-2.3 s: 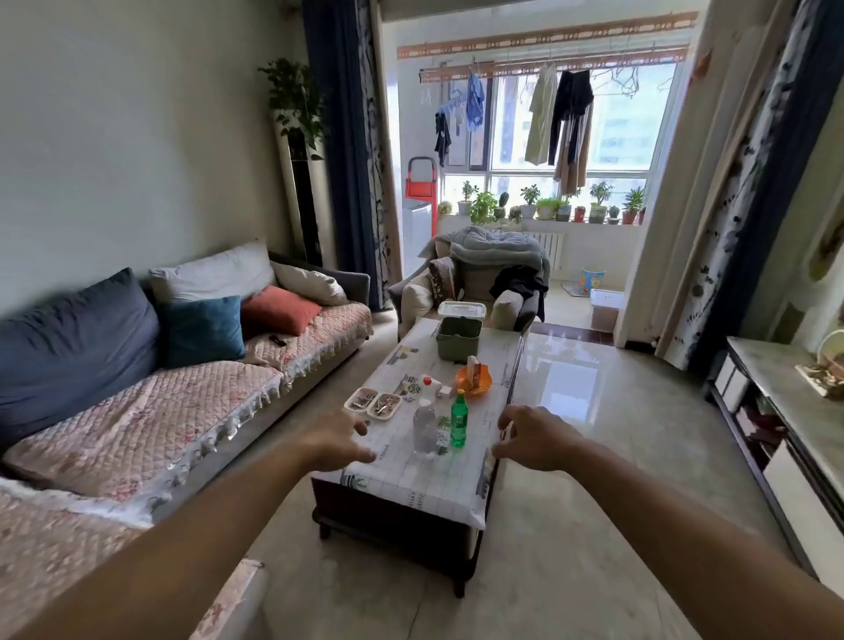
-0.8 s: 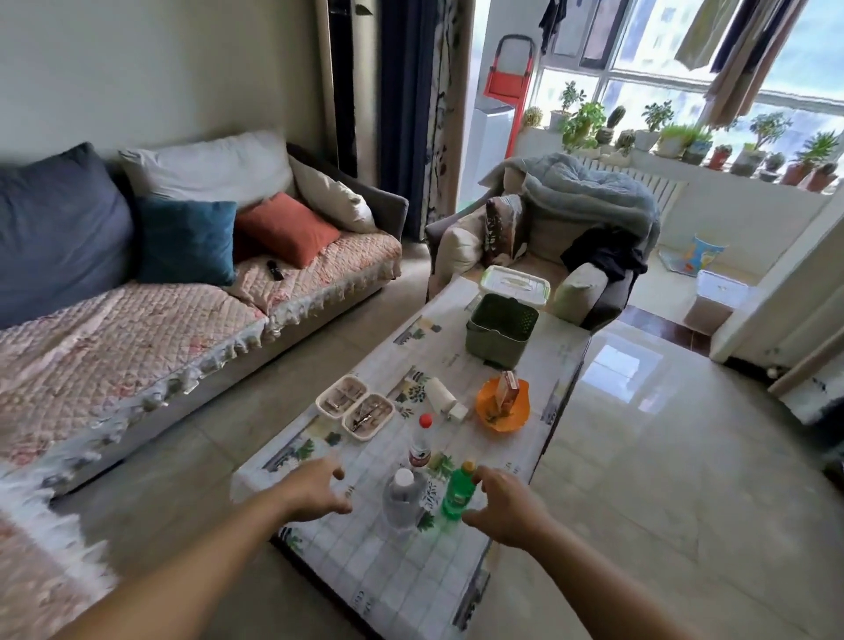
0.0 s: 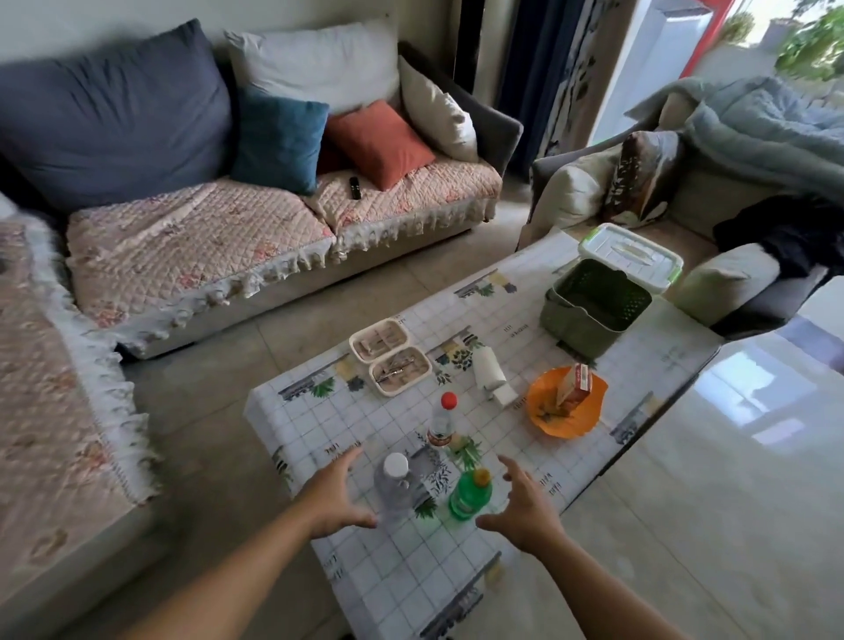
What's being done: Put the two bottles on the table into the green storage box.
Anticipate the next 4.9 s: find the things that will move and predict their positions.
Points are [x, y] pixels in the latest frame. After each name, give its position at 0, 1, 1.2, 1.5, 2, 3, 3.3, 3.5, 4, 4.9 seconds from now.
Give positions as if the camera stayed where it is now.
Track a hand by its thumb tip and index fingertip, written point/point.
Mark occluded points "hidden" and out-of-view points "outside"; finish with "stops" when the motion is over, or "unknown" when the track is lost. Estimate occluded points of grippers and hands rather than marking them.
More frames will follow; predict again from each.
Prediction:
clear bottle with white cap: [394, 486] [396, 485] [410, 476] [463, 450] [613, 396] [648, 248] [636, 242] [633, 242] [613, 247] [590, 284]
green bottle with yellow cap: [470, 495] [485, 505] [503, 502] [552, 486] [709, 425] [719, 242] [689, 230] [675, 229] [625, 252] [605, 271]
left hand: [384, 522]/[364, 439] [411, 511]/[400, 464] [428, 504]/[414, 454] [493, 486]/[469, 426] [675, 431]/[628, 363] [692, 243]/[645, 212] [676, 238]/[625, 209] [671, 235]/[625, 215] [643, 244]/[609, 229] [609, 284]/[582, 270]
right hand: [469, 522]/[496, 452] [468, 522]/[483, 489] [484, 523]/[502, 484] [538, 507]/[556, 459] [729, 445]/[733, 394] [739, 238]/[729, 210] [708, 225]/[696, 204] [691, 224]/[677, 208] [639, 255]/[625, 241] [615, 277]/[599, 262]

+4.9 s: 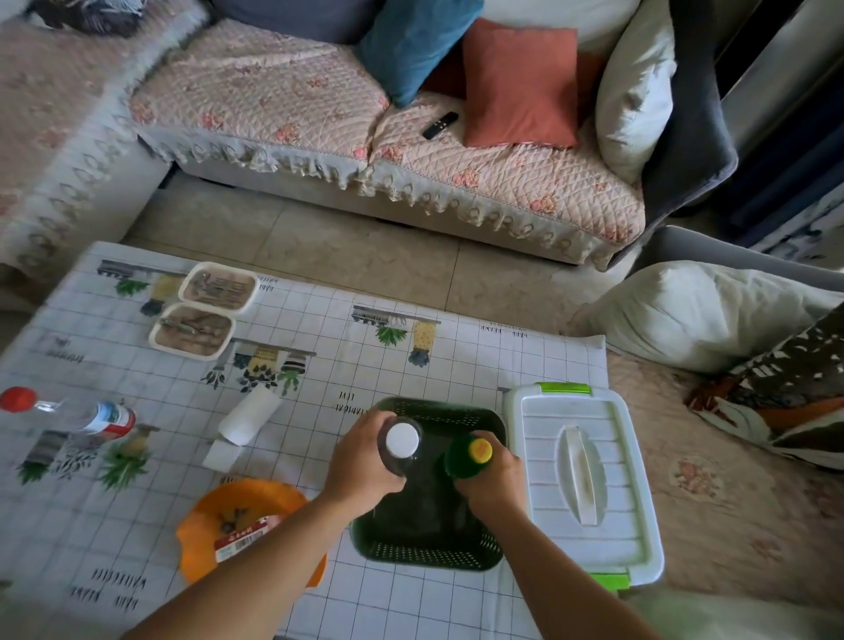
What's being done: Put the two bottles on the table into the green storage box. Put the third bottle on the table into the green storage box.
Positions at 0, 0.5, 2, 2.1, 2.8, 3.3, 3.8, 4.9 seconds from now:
clear bottle with red cap: [76, 413] [76, 413] [76, 413] [76, 413] [75, 414] [189, 432] [396, 506] [445, 521]
left hand: [413, 480]/[398, 420] [417, 481]/[400, 417] [21, 433]/outside [34, 428]/outside [67, 413]/[25, 401] [176, 457]/[143, 412] [416, 595]/[399, 497] [368, 506]/[361, 482]
right hand: [455, 479]/[467, 436] [449, 483]/[481, 433] [198, 471]/[228, 427] [221, 458]/[251, 413] [251, 468]/[288, 425] [207, 521]/[264, 430] [359, 583]/[406, 519] [421, 543]/[449, 508]

